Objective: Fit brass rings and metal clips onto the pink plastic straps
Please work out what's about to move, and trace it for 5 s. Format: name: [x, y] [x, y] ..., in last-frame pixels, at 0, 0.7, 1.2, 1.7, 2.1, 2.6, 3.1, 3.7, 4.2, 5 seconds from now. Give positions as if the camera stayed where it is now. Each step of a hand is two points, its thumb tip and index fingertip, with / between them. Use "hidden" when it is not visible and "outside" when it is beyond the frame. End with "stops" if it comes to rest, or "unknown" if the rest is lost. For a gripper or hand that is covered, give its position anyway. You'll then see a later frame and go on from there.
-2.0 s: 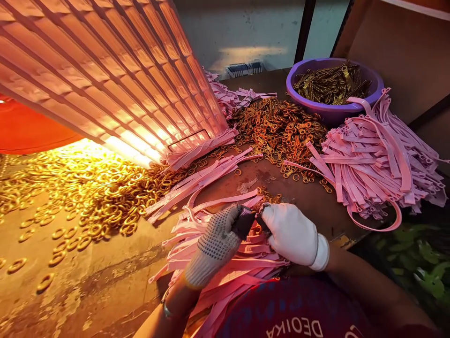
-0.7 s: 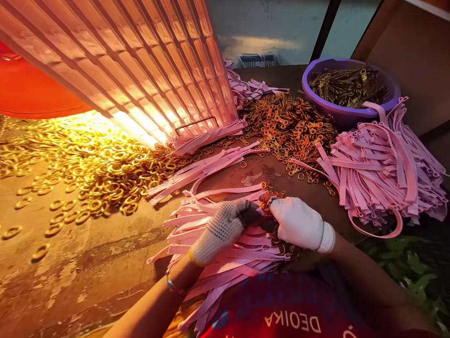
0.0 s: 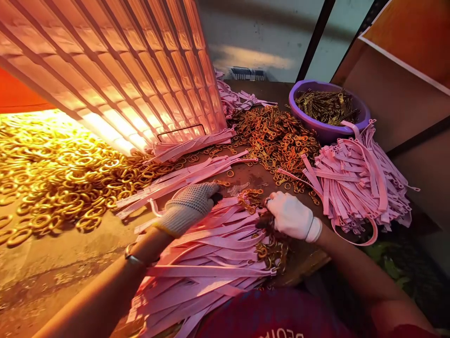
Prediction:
pink plastic strap: hidden hidden hidden hidden hidden [174, 186] [174, 186] [177, 187] [195, 198] [202, 198]
handful of brass rings: hidden [188, 222] [193, 248] hidden hidden hidden hidden hidden hidden hidden
metal clip: hidden hidden hidden [249, 173] [214, 198] [223, 205] [229, 221] [239, 204] [237, 202] [233, 227]
left hand: [222, 201]/[225, 198] [194, 194]/[208, 202] [206, 227]/[216, 209] [190, 218]/[199, 224] [199, 213]/[208, 218] [209, 220]/[214, 225] [224, 232]/[224, 239] [218, 183]/[218, 189] [211, 178]/[213, 182] [221, 229]/[219, 245]
right hand: [267, 211]/[270, 209] [270, 166]/[268, 166] [275, 172]/[272, 169] [253, 178]/[245, 173] [224, 200]/[217, 200] [224, 217]/[214, 214] [246, 226]/[242, 227] [243, 216]/[236, 215] [247, 219]/[233, 213] [246, 228]/[241, 227]

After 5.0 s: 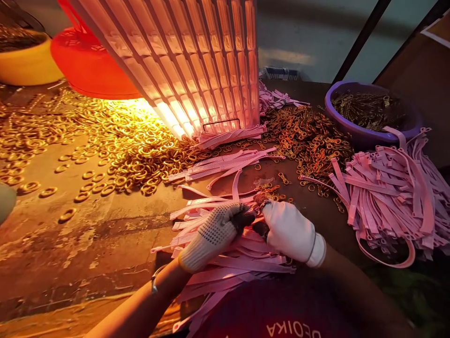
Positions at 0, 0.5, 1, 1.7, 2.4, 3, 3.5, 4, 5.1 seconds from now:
pink plastic strap: [236, 183] [234, 186] [214, 187] hidden hidden hidden hidden hidden hidden
pink plastic strap: hidden hidden hidden [223, 171] [223, 171] [223, 171] [223, 171] hidden [260, 207]
metal clip: hidden hidden hidden [244, 201] [256, 208] [247, 209] [263, 206] [268, 206] [280, 226]
left hand: [249, 214]/[246, 228] [249, 219]/[252, 222] [221, 196]/[234, 211] [234, 189]/[257, 205] [247, 212]/[245, 221] [240, 207]/[235, 215] unknown
right hand: [270, 218]/[265, 217] [265, 221]/[266, 220] [288, 176]/[285, 175] [248, 213]/[231, 200] [255, 214]/[249, 199] [252, 223]/[253, 224] [272, 215]/[263, 214] [276, 215]/[260, 208] [290, 230]/[288, 233]

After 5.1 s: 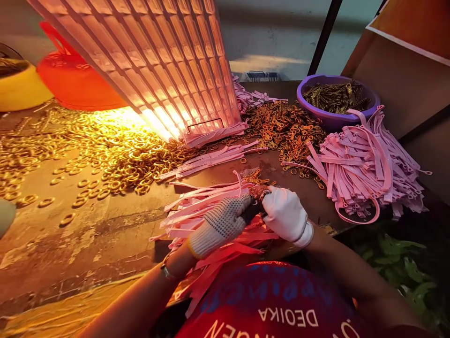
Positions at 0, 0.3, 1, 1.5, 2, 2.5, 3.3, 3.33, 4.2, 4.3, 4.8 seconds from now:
pink plastic strap: [239, 184] [232, 187] [231, 195] hidden hidden hidden hidden hidden hidden hidden hidden
pink plastic strap: hidden hidden hidden hidden hidden hidden hidden hidden [210, 160] [209, 159] [201, 153]
metal clip: [259, 198] [255, 205] [268, 192] hidden hidden hidden hidden hidden hidden hidden hidden
metal clip: hidden hidden hidden hidden [246, 174] [240, 199] [233, 220] [233, 219] [241, 181] [244, 184] [244, 192]
left hand: [258, 208]/[257, 214] [248, 213]/[250, 220] [195, 205]/[202, 197] [226, 188]/[241, 186] [232, 194]/[232, 191] [236, 211]/[230, 190] [209, 191]/[213, 183] [207, 190]/[211, 181] [212, 163]/[214, 162] unknown
right hand: [267, 200]/[268, 205] [265, 212]/[263, 209] [269, 190]/[268, 187] [290, 148]/[287, 147] [249, 175]/[247, 172] [250, 210]/[233, 200] [238, 218]/[242, 219] [236, 218]/[241, 218] [238, 186]/[234, 187] [244, 190]/[238, 192] [248, 200]/[237, 194]

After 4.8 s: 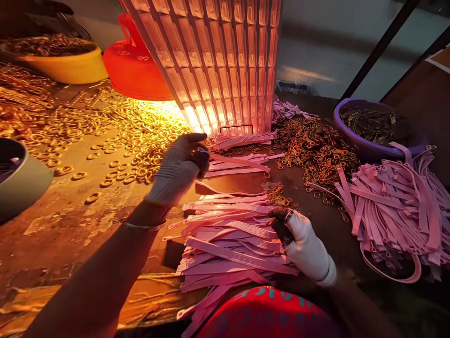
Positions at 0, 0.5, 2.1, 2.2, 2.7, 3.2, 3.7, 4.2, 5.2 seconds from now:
pink plastic strap: [236, 161] [264, 204] [291, 219] [292, 216] [290, 215] [250, 207] hidden hidden hidden
left hand: [209, 158]/[209, 141] [269, 217]/[266, 233] [268, 230]/[271, 234] [267, 229]/[271, 232] [269, 231]/[269, 238] [223, 208]/[231, 205] [237, 178]/[260, 191] [253, 203]/[248, 201] [273, 229]/[269, 245]
right hand: [279, 226]/[269, 217] [286, 235]/[279, 228] [281, 230]/[281, 231] [282, 229]/[281, 228] [284, 230]/[283, 231] [280, 225]/[288, 220] [283, 162]/[282, 159] [283, 171]/[282, 167] [278, 234]/[264, 216]

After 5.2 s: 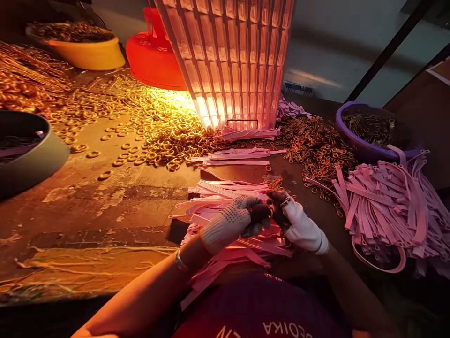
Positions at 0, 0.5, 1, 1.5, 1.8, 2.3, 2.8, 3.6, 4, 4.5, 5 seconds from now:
pink plastic strap: [236, 163] [236, 163] [234, 164] [225, 177] [241, 182] [246, 183] [243, 184] [234, 182] hidden hidden hidden
metal clip: [271, 201] [271, 203] [285, 185] [275, 183] [272, 196] [271, 203] [267, 209] hidden hidden hidden hidden
metal clip: hidden hidden hidden hidden hidden hidden hidden hidden hidden [277, 176] [273, 191]
left hand: [271, 209]/[267, 224] [270, 203]/[262, 213] [266, 167]/[270, 164] [269, 173]/[261, 183] [271, 194]/[260, 205] [266, 203]/[261, 214] [261, 212]/[259, 221] unknown
right hand: [276, 215]/[264, 197] [275, 212]/[277, 217] [287, 192]/[280, 183] [283, 197]/[274, 189] [281, 194]/[277, 203] [279, 204]/[275, 209] [274, 217]/[271, 212] [295, 177]/[293, 175] [301, 159]/[300, 158] [282, 179]/[275, 170] [268, 202]/[266, 185]

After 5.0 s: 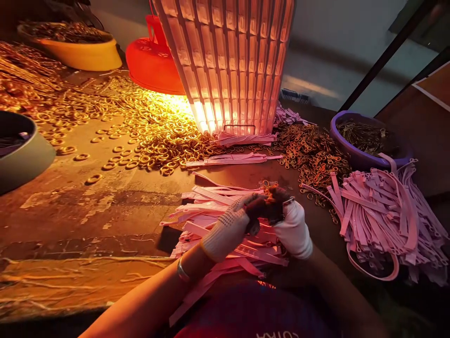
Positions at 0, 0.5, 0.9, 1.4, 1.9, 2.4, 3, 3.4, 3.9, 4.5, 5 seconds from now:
pink plastic strap: [232, 162] [232, 162] [232, 160] [232, 169] [242, 186] [247, 188] [229, 189] hidden hidden hidden hidden
handful of brass rings: hidden hidden hidden hidden hidden hidden hidden [231, 191] [239, 201] hidden hidden
metal clip: [270, 198] [266, 210] [279, 193] [278, 187] [268, 203] [268, 211] [259, 217] hidden hidden hidden hidden
metal clip: hidden hidden hidden hidden hidden hidden hidden hidden hidden [244, 205] [259, 214]
left hand: [267, 205]/[266, 208] [263, 209]/[257, 211] [264, 172]/[266, 172] [267, 172]/[262, 180] [266, 209]/[263, 216] [263, 214]/[259, 226] [249, 218]/[249, 225] [229, 177]/[238, 173] [238, 182]/[250, 177] [253, 195]/[253, 174] [250, 196]/[246, 175]
right hand: [264, 210]/[263, 192] [268, 218]/[270, 219] [279, 203]/[272, 199] [282, 205]/[271, 191] [274, 209]/[272, 212] [276, 222]/[272, 215] unknown

